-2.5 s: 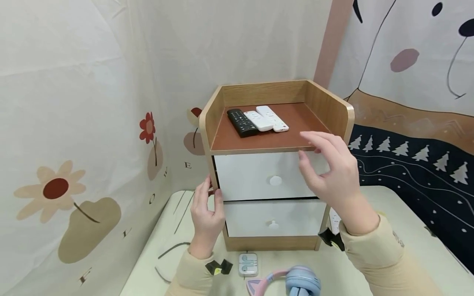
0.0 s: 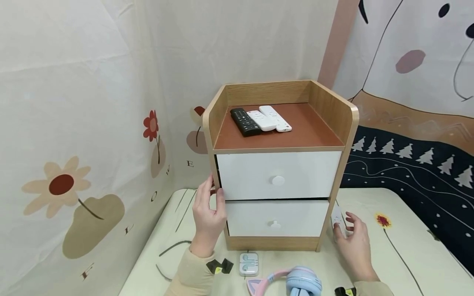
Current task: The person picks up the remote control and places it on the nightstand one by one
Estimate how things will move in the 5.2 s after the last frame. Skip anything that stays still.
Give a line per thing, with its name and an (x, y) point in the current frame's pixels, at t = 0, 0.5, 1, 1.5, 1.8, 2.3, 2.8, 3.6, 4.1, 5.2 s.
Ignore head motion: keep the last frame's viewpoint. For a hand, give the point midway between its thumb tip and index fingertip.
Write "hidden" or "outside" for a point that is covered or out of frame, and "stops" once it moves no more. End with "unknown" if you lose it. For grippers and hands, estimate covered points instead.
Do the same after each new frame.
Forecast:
long white remote control: (338, 221) (339, 222) (338, 223) (339, 223) (339, 221) (345, 213) (350, 203) (363, 162) (381, 135) (316, 136)
right hand: (337, 220) (334, 226) (334, 231) (333, 231) (333, 231) (342, 221) (344, 211) (358, 179) (374, 159) (319, 152)

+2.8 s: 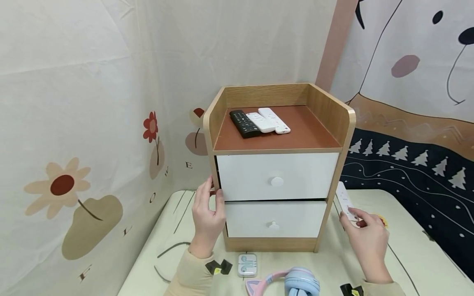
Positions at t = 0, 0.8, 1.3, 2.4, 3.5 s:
long white remote control: (347, 204) (359, 163) (376, 138) (313, 138) (296, 125)
right hand: (342, 212) (355, 180) (370, 161) (317, 154) (295, 136)

